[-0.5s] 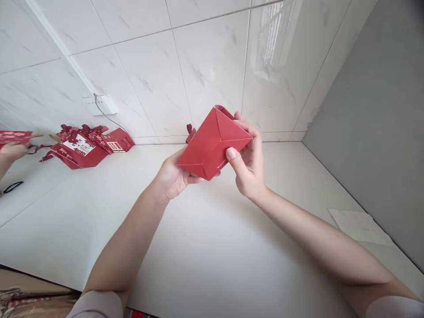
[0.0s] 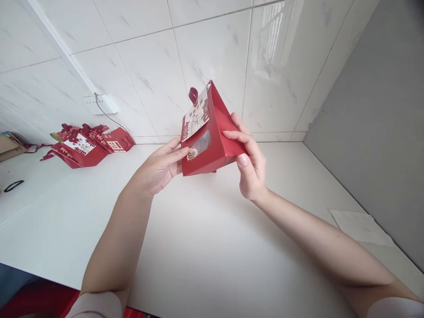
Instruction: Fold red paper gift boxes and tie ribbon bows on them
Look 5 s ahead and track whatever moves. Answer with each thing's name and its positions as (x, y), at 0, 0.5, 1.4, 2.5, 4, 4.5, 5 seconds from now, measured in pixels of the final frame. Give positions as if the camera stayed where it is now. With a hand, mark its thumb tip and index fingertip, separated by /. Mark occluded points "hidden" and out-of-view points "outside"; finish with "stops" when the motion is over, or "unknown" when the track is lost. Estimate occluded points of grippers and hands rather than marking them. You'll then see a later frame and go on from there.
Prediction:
red gift box with white wedding-couple label: (209, 135) (204, 148) (200, 194) (211, 195) (213, 162) (202, 167) hidden
left hand: (191, 148)/(195, 133) (180, 135)/(199, 137) (198, 188)/(203, 184) (206, 188)/(196, 190) (200, 166)/(200, 155) unknown
right hand: (232, 153)/(224, 130) (225, 153)/(214, 131) (204, 225)/(193, 220) (211, 185)/(213, 180) (220, 173)/(219, 163) (210, 177)/(205, 169) (219, 164)/(209, 163)

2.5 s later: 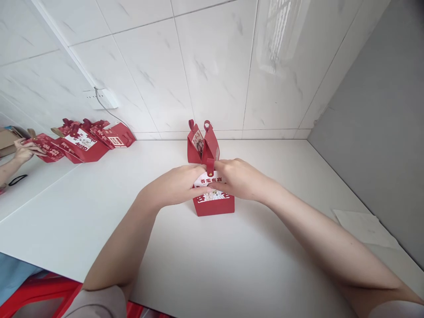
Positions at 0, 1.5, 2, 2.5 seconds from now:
red gift box with white wedding-couple label: (213, 193) (215, 159) (203, 165) hidden
left hand: (208, 186)/(198, 188) (202, 163)/(202, 152) unknown
right hand: (213, 183)/(215, 178) (221, 170)/(220, 160) (212, 175)/(207, 166) (221, 161)/(211, 160)

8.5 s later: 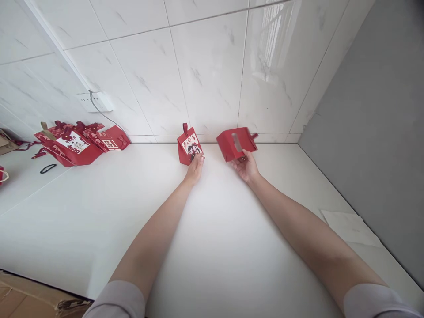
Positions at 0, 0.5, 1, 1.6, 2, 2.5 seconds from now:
plain red gift box with window: (236, 144) (219, 155) (219, 163) (219, 154) stops
left hand: (201, 157)/(204, 153) (202, 157)/(204, 152) (200, 154)/(207, 157) (212, 173)/(213, 159) (211, 164)/(212, 158) (209, 160)/(212, 156)
right hand: (241, 150)/(239, 150) (221, 170)/(218, 156) (230, 153)/(224, 170) (233, 152)/(224, 152) (227, 156)/(224, 154) (226, 160)/(225, 159)

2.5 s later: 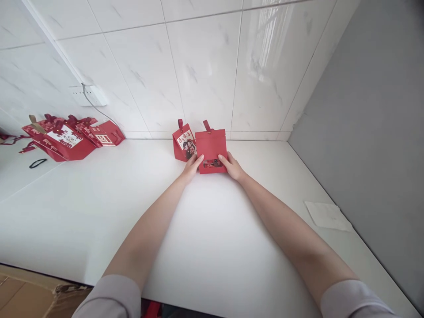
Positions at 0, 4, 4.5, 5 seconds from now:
plain red gift box with window: (211, 152) (205, 167) (205, 174) (204, 183)
left hand: (203, 157)/(206, 154) (195, 152)/(199, 145) unknown

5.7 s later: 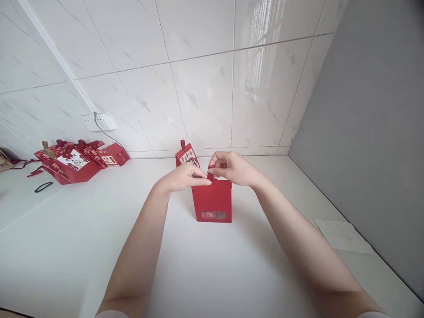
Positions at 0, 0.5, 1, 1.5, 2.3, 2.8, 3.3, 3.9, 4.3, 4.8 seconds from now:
plain red gift box with window: (213, 201) (213, 203) (212, 203) (211, 204) (212, 203) (210, 204) (208, 203) (210, 201) (208, 198) (207, 185)
left hand: (210, 183)/(196, 187) (210, 190)/(205, 189) (211, 187)/(201, 189) (211, 188)/(196, 187) (210, 187)/(203, 186) (210, 188)/(203, 188) (207, 188)/(201, 187) (208, 187)/(208, 184) (213, 181)/(212, 179) (211, 167)/(210, 162)
right hand: (211, 171)/(213, 171) (212, 171)/(214, 172) (212, 183)/(224, 187) (214, 185)/(219, 189) (208, 180)/(218, 185) (210, 184)/(215, 187) (218, 187)/(214, 188) (223, 182)/(205, 182) (225, 185)/(203, 172) (224, 172)/(205, 155)

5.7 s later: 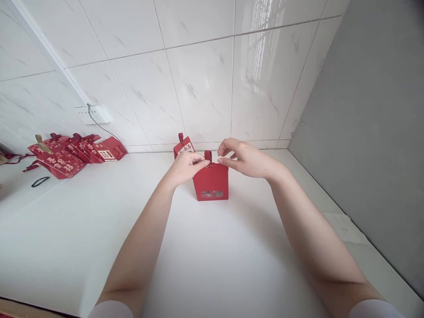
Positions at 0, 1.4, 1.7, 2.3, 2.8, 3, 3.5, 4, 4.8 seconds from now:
plain red gift box with window: (211, 182) (211, 185) (211, 185) (210, 187) (210, 185) (211, 170) (212, 165) stops
left hand: (211, 162)/(205, 171) (209, 169)/(205, 170) (209, 168)/(204, 173) (208, 170)/(206, 173) (199, 180)/(203, 170) (204, 169)/(203, 159) (201, 166)/(204, 164) (201, 169)/(205, 165) (203, 169)/(205, 165)
right hand: (221, 160)/(220, 160) (215, 169)/(216, 169) (217, 168)/(216, 170) (218, 171)/(219, 170) (221, 180)/(214, 165) (219, 182)/(212, 171) (220, 168)/(217, 164) stops

